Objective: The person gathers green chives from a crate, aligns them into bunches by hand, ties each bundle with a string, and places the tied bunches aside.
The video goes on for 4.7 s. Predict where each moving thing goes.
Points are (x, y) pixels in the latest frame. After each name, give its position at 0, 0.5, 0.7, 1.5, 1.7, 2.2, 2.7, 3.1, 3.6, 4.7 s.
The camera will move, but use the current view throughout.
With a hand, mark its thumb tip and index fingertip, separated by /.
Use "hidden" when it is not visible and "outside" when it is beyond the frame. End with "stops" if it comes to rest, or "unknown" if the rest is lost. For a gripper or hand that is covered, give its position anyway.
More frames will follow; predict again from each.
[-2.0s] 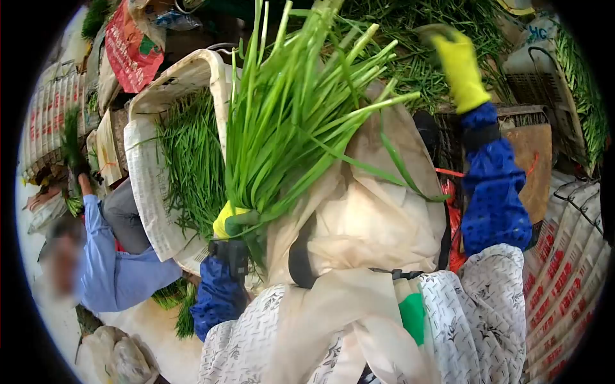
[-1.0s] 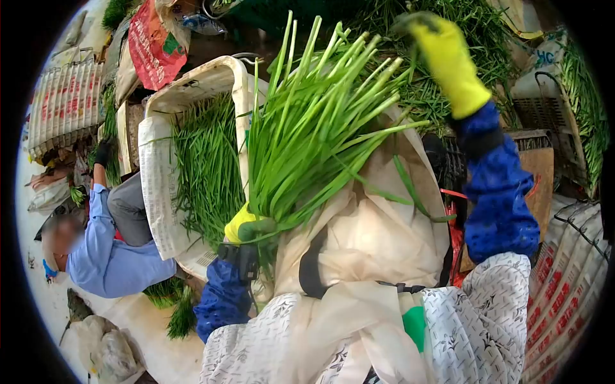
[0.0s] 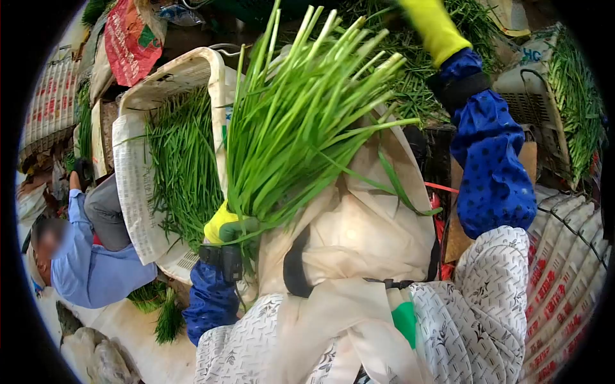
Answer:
bunch of green chives: (288, 134) (287, 132) (288, 130) (290, 129) (291, 129) (288, 132) (289, 137) (288, 137) (282, 144) (298, 154)
right hand: (390, 3)/(387, 5) (369, 113)/(393, 92) (364, 105)/(371, 95) (430, 46)/(434, 28) (390, 72)/(375, 63) (416, 115)/(403, 73) (390, 125)/(383, 104) (447, 83)/(445, 73) (389, 129)/(388, 120) (384, 116)/(390, 80)

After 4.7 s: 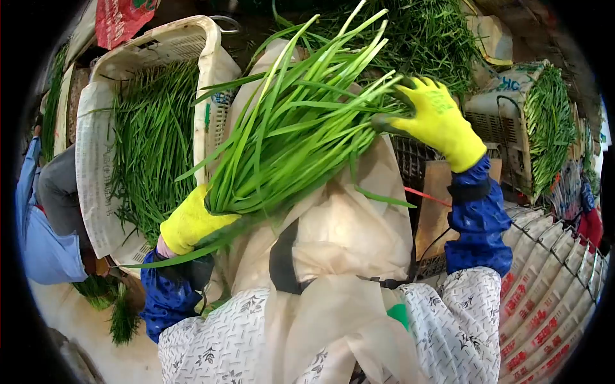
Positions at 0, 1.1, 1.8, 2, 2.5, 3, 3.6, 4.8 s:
bunch of green chives: (293, 144) (295, 117) (321, 148) (310, 153) (298, 157) (319, 153) (305, 147) (306, 139)
left hand: (241, 221)/(244, 191) (185, 194)/(197, 120) (221, 222)/(244, 177) (223, 220)/(245, 181) (219, 220)/(237, 181) (225, 212)/(242, 176) (230, 214)/(235, 178) (241, 201)/(236, 164)
right hand: (387, 120)/(396, 88) (405, 55)/(387, 46) (401, 66)/(393, 55) (422, 58)/(417, 54) (375, 92)/(364, 69) (418, 21)/(401, 12) (396, 62)/(386, 67) (456, 43)/(454, 35)

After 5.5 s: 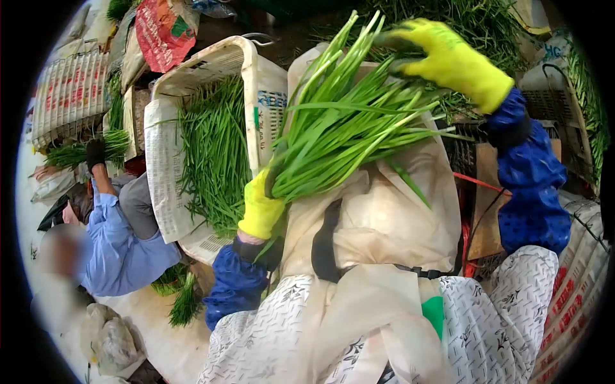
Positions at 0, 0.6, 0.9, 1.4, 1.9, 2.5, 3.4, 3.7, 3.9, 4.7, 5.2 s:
bunch of green chives: (336, 130) (344, 122) (342, 121) (338, 121) (313, 141) (326, 141) (309, 150) (299, 153) (276, 155) (529, 80) (280, 149)
left hand: (291, 184)/(278, 157) (286, 181)/(284, 158) (286, 178)/(283, 156) (284, 183)/(280, 150) (266, 192)/(263, 157) (267, 191)/(268, 163) (257, 193)/(256, 156) (243, 194)/(245, 156) (224, 172)/(229, 148) (306, 182)/(309, 57) (199, 161)/(220, 106)
right hand: (404, 53)/(392, 29) (468, 20)/(453, 18) (469, 82)/(460, 61) (487, 69)/(489, 50) (397, 112)/(389, 100) (479, 71)/(460, 60) (369, 59)/(346, 47) (412, 94)/(402, 94) (369, 165)/(342, 190) (555, 47)/(498, 24) (356, 171)/(333, 97)

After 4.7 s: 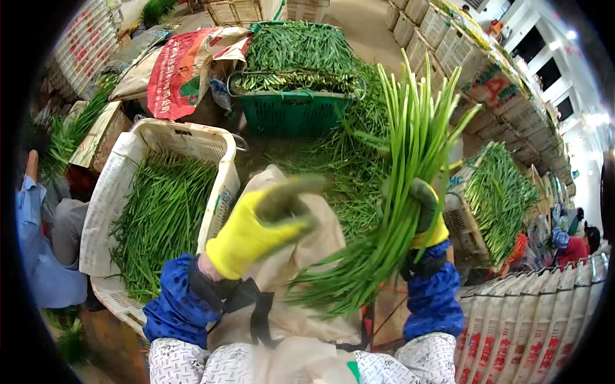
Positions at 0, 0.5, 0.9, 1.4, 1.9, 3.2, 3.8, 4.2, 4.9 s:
bunch of green chives: (404, 202) (255, 227) (248, 226) (267, 224) (269, 218) (253, 218) (267, 222) (273, 220) (251, 218)
left hand: (310, 227)/(316, 183) (202, 209)/(225, 181) (214, 196)/(232, 185) (260, 193)/(269, 183) (267, 189)/(274, 177) (245, 188)/(248, 174) (239, 197)/(244, 190) (243, 201)/(248, 192) (244, 183)/(255, 172)
right hand: (420, 183)/(394, 177) (296, 255)/(294, 206) (274, 251)/(278, 204) (278, 211)/(285, 172) (312, 100)/(302, 88) (205, 165)/(197, 161) (275, 195)/(276, 179) (280, 189)/(281, 179) (260, 217)/(257, 186)

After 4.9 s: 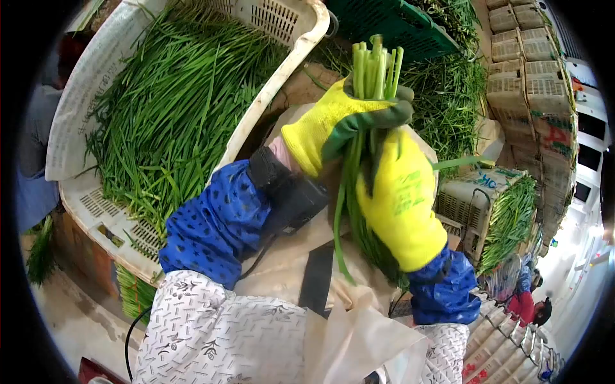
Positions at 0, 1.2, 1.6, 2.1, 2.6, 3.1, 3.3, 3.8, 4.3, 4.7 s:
bunch of green chives: (365, 163) (355, 155) (358, 157) (363, 158) (371, 162) (384, 178) (382, 162) (417, 47) (519, 105) (461, 153)
left hand: (396, 113)/(404, 98) (357, 95)/(379, 60) (358, 87)/(378, 66) (372, 94)/(390, 67) (390, 98)/(407, 109) (401, 105)/(409, 88) (399, 83)/(403, 70) outside (538, 80)/(536, 64) (465, 237)/(465, 234)
right hand: (371, 162)/(393, 118) (398, 101)/(397, 94) (418, 66)/(416, 44) (414, 135)/(410, 107) (490, 36)/(489, 14) (515, 139)/(515, 113) (501, 238)/(503, 225) (425, 260)/(433, 256) (464, 257)/(496, 257) (486, 257)/(510, 237)

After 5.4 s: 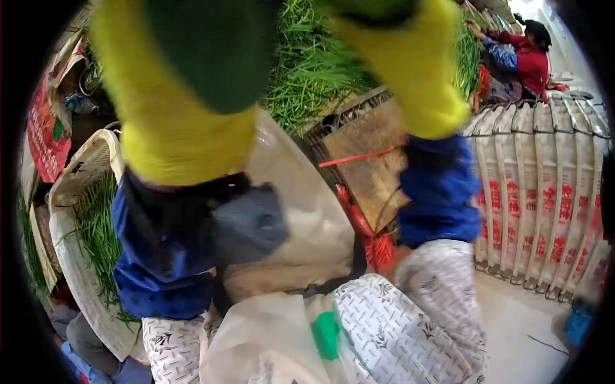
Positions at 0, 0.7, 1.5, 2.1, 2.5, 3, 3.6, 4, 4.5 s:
bunch of green chives: (358, 128) (430, 165) (395, 162) (412, 175) (419, 180) (411, 175) (389, 164) stops
red tying string: (365, 156) (390, 151) (373, 152) (372, 153) (359, 162) (359, 162) (359, 162) (359, 162) hidden
left hand: (334, 44)/(336, 11) (352, 167)/(363, 158) (356, 167)/(363, 164) (344, 171)/(360, 162) (399, 153)/(412, 142) (389, 157)/(406, 143) (108, 240)/(97, 222) (105, 240)/(90, 241) (129, 197)/(104, 194)
right hand: (345, 16)/outside (419, 162)/(431, 149) (410, 161)/(426, 152) (377, 173)/(401, 153) (377, 178)/(397, 161) (434, 181)/(435, 172) (408, 132)/(405, 117) (240, 125)/(222, 106) (194, 136)/(178, 123)

